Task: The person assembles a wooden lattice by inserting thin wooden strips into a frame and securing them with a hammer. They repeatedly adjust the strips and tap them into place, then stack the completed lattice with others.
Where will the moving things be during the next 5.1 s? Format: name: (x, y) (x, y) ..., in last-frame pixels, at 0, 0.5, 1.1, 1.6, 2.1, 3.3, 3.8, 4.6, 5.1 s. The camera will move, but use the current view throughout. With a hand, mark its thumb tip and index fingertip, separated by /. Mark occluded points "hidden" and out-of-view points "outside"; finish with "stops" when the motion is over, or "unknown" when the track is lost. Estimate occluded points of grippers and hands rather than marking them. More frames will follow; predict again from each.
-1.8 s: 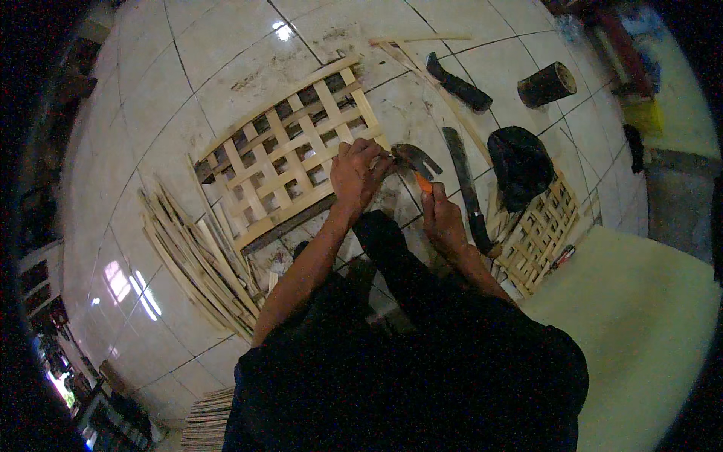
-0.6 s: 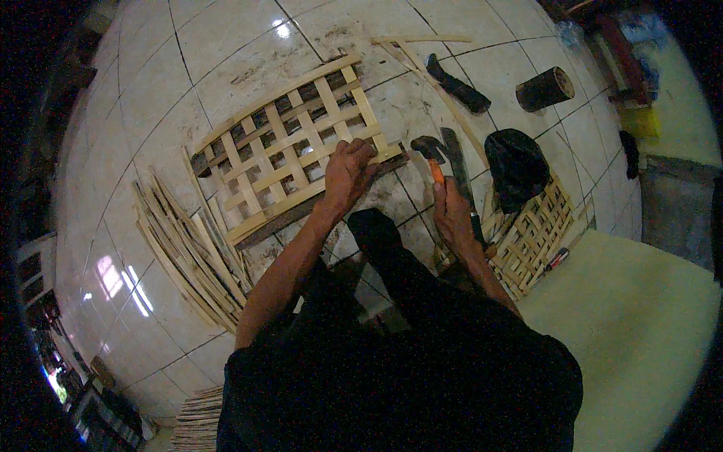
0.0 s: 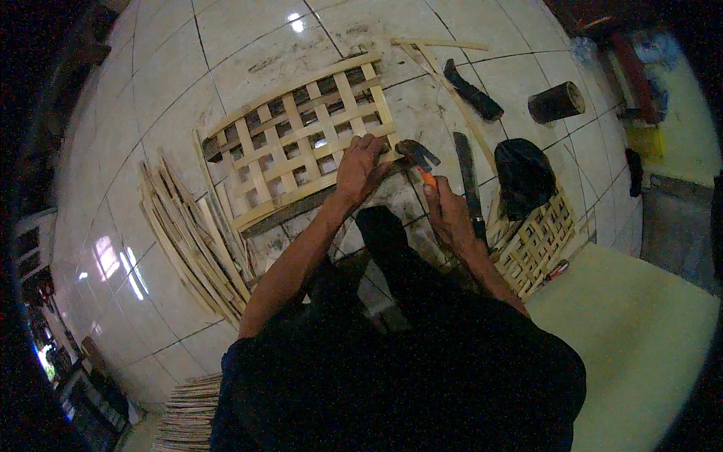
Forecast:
claw hammer with orange handle: (427, 177) (437, 165) (421, 175) (445, 191) (431, 218) (405, 244) stops
left hand: (386, 167)/(382, 146) (386, 168)/(383, 151) (389, 167)/(384, 152) (390, 166)/(385, 146) (235, 196)/(238, 198) (309, 199)/(304, 179) (306, 195)/(308, 183) (248, 199)/(228, 183) (249, 183)/(253, 190)
right hand: (428, 188)/(434, 188) (439, 179)/(444, 183) (427, 185)/(432, 182) (451, 195)/(457, 192) (437, 198)/(442, 181) (345, 180)/(341, 163) (342, 175)/(340, 165) (345, 178)/(336, 158) (274, 215)/(262, 200)

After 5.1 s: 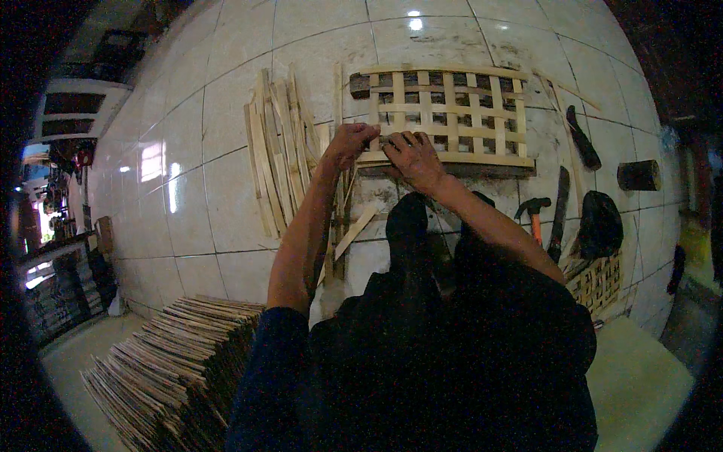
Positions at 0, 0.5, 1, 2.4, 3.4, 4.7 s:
left hand: (379, 129)/(376, 138) (377, 131)/(375, 140) (378, 134)/(375, 141) (369, 155)/(367, 153) (369, 154)/(368, 151) (390, 206)/(390, 189)
right hand: (392, 167)/(387, 148) (391, 165)/(388, 150) (389, 165)/(385, 150) (388, 170)/(384, 155) (516, 138)/(513, 131) (603, 233)/(606, 233)

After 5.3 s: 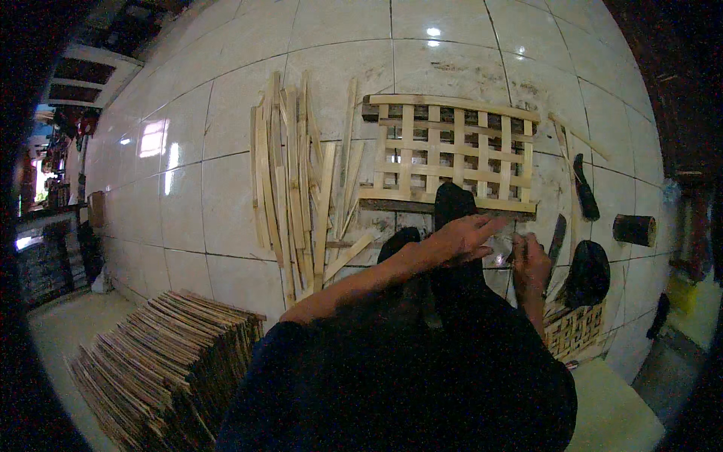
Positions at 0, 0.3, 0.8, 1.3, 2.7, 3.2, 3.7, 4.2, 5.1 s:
claw hammer with orange handle: (527, 273) (527, 273) (527, 271) (531, 240) (422, 202) (407, 194) (416, 203) (538, 251) (538, 265)
left hand: (487, 248)/(503, 224) (459, 241)/(463, 227) (375, 197)/(374, 191) (380, 200)/(378, 193) (374, 189)/(366, 174) (373, 189)/(367, 174) (372, 189)/(366, 174) (376, 181)/(365, 165) (439, 194)/(446, 177)
right hand: (523, 242)/(525, 239) (487, 238)/(488, 230) (524, 279)/(532, 277) (522, 254)/(523, 252) (424, 218)/(430, 211) (419, 208)/(426, 202) (417, 214)/(426, 205) (534, 273)/(540, 272) (441, 242)/(440, 230)

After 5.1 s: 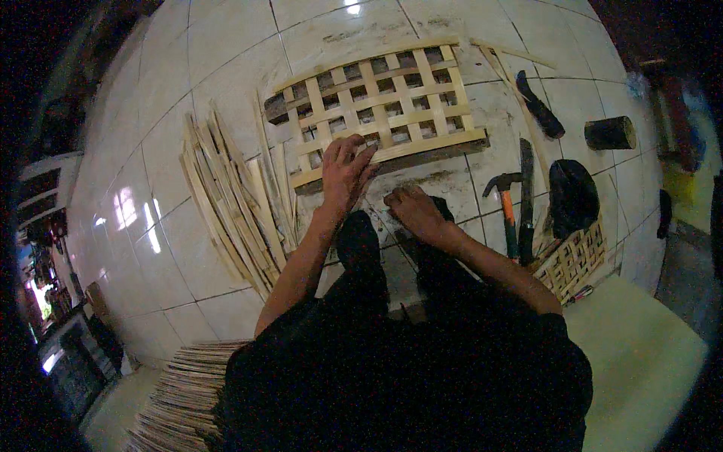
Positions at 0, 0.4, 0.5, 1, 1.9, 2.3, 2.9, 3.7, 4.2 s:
claw hammer with orange handle: (507, 206) (507, 206) (507, 206) (505, 201) (451, 174) (461, 168) (470, 189) (482, 179) (497, 198)
left hand: (372, 167)/(372, 148) (385, 193)/(394, 166) (396, 211)/(410, 187) (409, 157)/(410, 148) (414, 153)/(413, 146) (397, 141)/(395, 121) (394, 135)/(384, 107) (370, 179)/(367, 162) (383, 240)/(380, 227)
right hand: (397, 212)/(391, 201) (401, 205)/(403, 199) (410, 201)/(412, 195) (501, 212)/(510, 202) (451, 193)/(455, 187) (458, 192)/(462, 183) (452, 191)/(456, 179) (482, 194)/(482, 189) (495, 209)/(499, 208)

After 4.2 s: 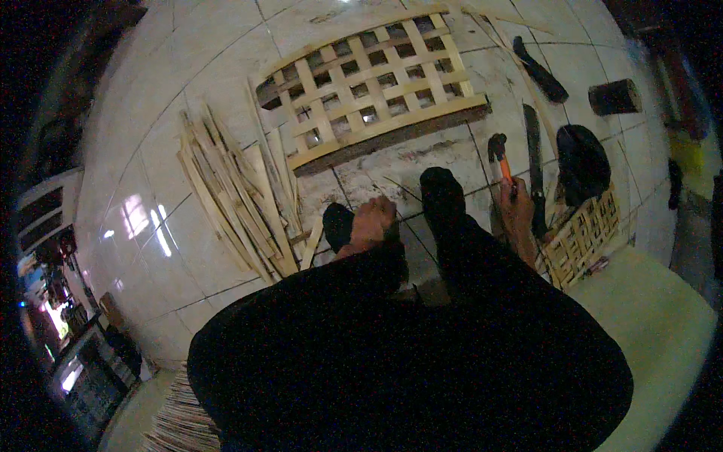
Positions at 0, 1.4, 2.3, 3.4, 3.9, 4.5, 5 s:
claw hammer with orange handle: (505, 168) (409, 130) (419, 140) (388, 138) (400, 139) (496, 175) (503, 187)
left hand: (390, 218)/(385, 205) (395, 163)/(393, 158) (359, 139)/(354, 135) (338, 132)/(319, 108) (338, 133)/(320, 108) (367, 139)/(361, 113) (383, 126)/(386, 101)
right hand: (504, 180)/(508, 179) (402, 156)/(406, 165) (420, 161)/(424, 158) (399, 157)/(408, 149) (399, 155)/(404, 146) (497, 191)/(505, 188) (528, 199)/(539, 195)

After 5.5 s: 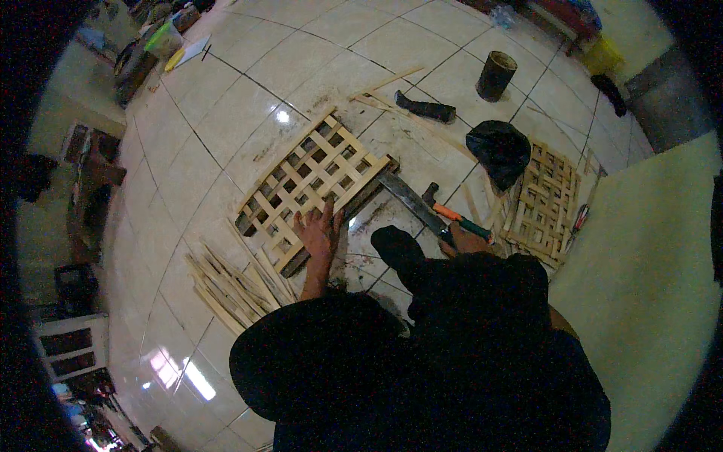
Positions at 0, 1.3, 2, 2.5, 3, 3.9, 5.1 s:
claw hammer with orange handle: (447, 212) (447, 212) (448, 213) (397, 133) (348, 131) (340, 132) (309, 111)
woven bamboo lattice panel: (310, 185) (285, 198) (320, 207) (309, 201) (309, 204) (307, 208) (305, 211)
long machete with black handle: (418, 207) (456, 178) (408, 151) stops
left hand: (340, 212)/(330, 199) (229, 166)/(236, 176) (283, 178)/(280, 173) (311, 184)/(289, 171) (313, 184)/(292, 169) (315, 184)/(292, 168) (311, 196)/(285, 188)
right hand: (445, 244)/(457, 231) (474, 212)/(480, 201) (461, 225)/(462, 212) (406, 152)/(404, 155) (353, 133)/(356, 145) (345, 141)/(355, 140) (311, 134)/(320, 135)

